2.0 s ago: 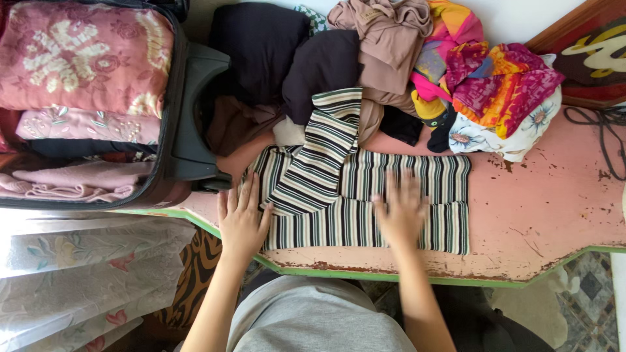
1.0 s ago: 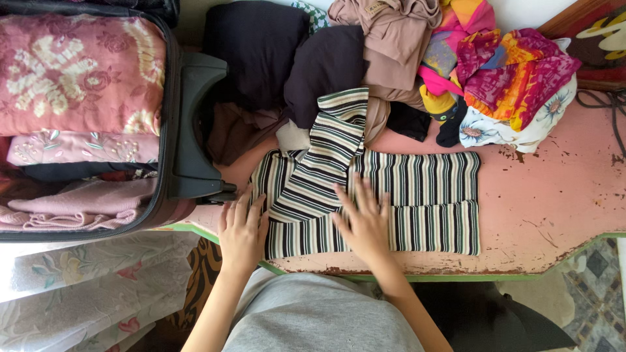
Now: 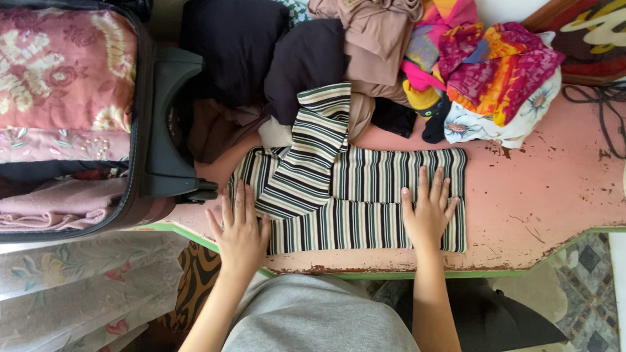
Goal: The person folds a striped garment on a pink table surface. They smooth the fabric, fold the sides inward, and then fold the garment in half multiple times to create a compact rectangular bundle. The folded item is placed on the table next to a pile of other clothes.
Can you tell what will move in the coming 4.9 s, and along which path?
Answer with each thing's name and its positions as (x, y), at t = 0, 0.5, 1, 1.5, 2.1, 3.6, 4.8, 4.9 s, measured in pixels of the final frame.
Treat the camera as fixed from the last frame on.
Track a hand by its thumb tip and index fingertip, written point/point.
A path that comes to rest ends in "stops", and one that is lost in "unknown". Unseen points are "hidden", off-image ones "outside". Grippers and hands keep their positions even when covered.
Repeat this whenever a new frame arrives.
left hand: (267, 215)/(247, 185) (328, 222)/(331, 190) (352, 187)/(355, 163) (360, 190)/(351, 156) (360, 189)/(353, 155) (260, 219)/(245, 191) (292, 219)/(290, 186) (280, 215)/(272, 181)
right hand: (406, 189)/(424, 168) (360, 206)/(374, 175) (356, 188)/(361, 162) (444, 166)/(461, 151) (438, 167)/(458, 156) (393, 198)/(413, 178) (308, 213)/(319, 180) (339, 205)/(356, 173)

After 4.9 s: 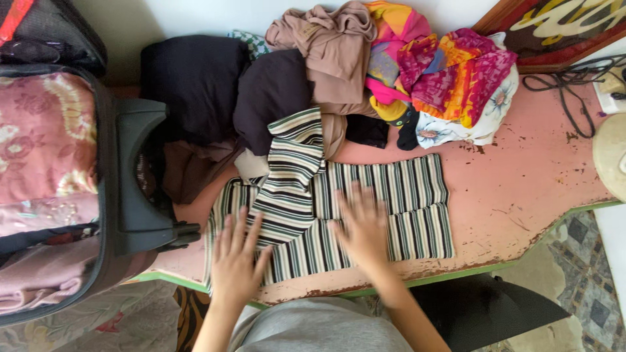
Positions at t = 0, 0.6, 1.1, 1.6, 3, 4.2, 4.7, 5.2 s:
left hand: (272, 245)/(259, 212) (277, 226)/(276, 203) (325, 217)/(319, 187) (324, 217)/(320, 187) (335, 231)/(336, 199) (331, 219)/(329, 189) (348, 254)/(341, 219) (251, 254)/(227, 227)
right hand: (329, 223)/(341, 189) (360, 196)/(364, 177) (399, 175)/(412, 150) (360, 234)/(358, 207) (367, 208)/(383, 183) (385, 187)/(400, 159) (352, 228)/(360, 197) (399, 201)/(414, 178)

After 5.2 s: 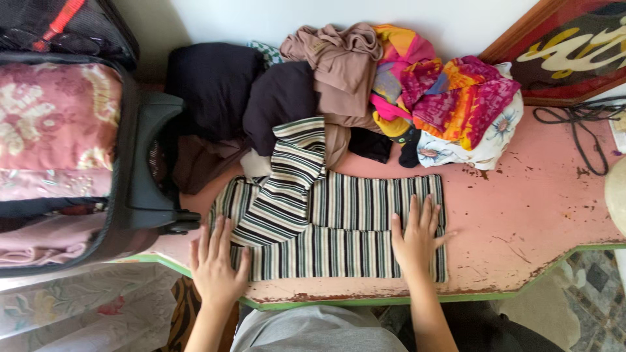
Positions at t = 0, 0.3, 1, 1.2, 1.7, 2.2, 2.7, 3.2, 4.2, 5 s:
left hand: (245, 247)/(226, 219) (243, 250)/(225, 222) (227, 261)/(214, 236) (229, 262)/(219, 240) (224, 271)/(229, 256) (218, 270)/(225, 260) (239, 255)/(241, 248) (289, 249)/(291, 218) (314, 239)/(321, 210) (324, 223)/(329, 195)
right hand: (396, 217)/(413, 197) (307, 187)/(313, 163) (306, 171)/(305, 165) (368, 219)/(365, 213) (372, 223)/(382, 218) (374, 232)/(385, 223) (354, 226)/(363, 216) (303, 236)/(314, 204) (397, 203)/(419, 182) (367, 205)/(380, 180)

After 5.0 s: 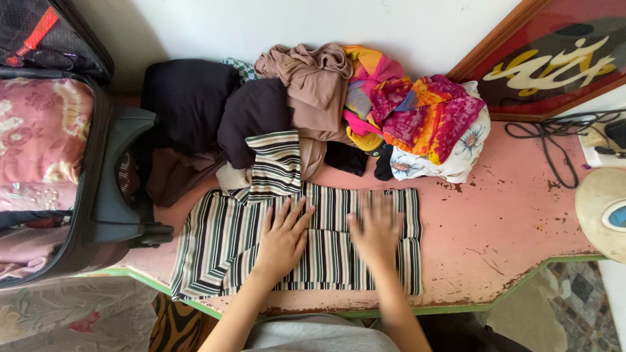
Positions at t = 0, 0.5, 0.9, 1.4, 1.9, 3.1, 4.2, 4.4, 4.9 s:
left hand: (306, 232)/(310, 205) (220, 221)/(203, 198) (301, 240)/(295, 210) (238, 221)/(218, 200) (314, 223)/(309, 193) (222, 225)/(214, 201) (315, 225)/(315, 197) (281, 228)/(272, 201) (229, 224)/(213, 197)
right hand: (349, 215)/(362, 189) (375, 209)/(390, 185) (312, 236)/(317, 207) (391, 202)/(406, 181) (325, 226)/(327, 200) (388, 210)/(407, 192) (321, 221)/(330, 195) (320, 220)/(328, 194) (325, 214)/(337, 192)

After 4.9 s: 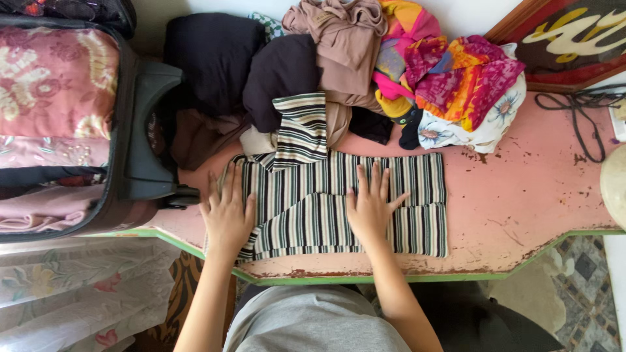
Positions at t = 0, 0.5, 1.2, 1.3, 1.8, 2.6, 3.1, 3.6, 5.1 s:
black, white and green striped shirt: (325, 203) (325, 203) (333, 217) (332, 218) (328, 222) (328, 222) (328, 222) (329, 212) (331, 242)
left hand: (251, 194)/(235, 167) (248, 197)/(238, 168) (234, 223)/(231, 194) (232, 222)/(229, 196) (276, 218)/(263, 186) (324, 223)/(322, 196) (258, 195)/(255, 172) (288, 134)/(273, 116) (238, 223)/(228, 225)
right hand: (347, 189)/(360, 166) (292, 207)/(302, 177) (369, 200)/(386, 178) (364, 197)/(384, 178) (324, 208)/(334, 179) (325, 224)/(327, 195) (424, 191)/(439, 171) (426, 179)/(432, 164) (434, 246)/(434, 238)

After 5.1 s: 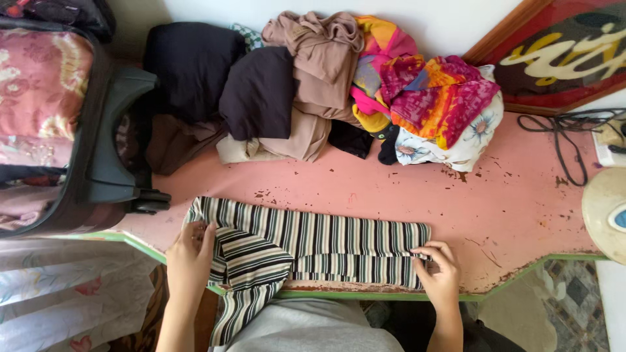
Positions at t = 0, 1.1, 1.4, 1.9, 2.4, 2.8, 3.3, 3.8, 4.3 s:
black, white and green striped shirt: (307, 249) (300, 211) stops
left hand: (211, 227)/(202, 228) (189, 177)/(180, 179) (208, 176)/(196, 166) (276, 210)/(274, 198) (232, 190)/(201, 167) (266, 202)/(256, 185) (223, 182)/(193, 157) (231, 184)/(202, 164) (227, 189)/(201, 163)
right hand: (413, 256)/(413, 248) (419, 183)/(425, 182) (400, 188)/(412, 181) (362, 208)/(376, 184) (371, 200)/(390, 178) (337, 204)/(338, 196) (368, 189)/(388, 171) (375, 184)/(397, 170) (353, 194)/(375, 171)

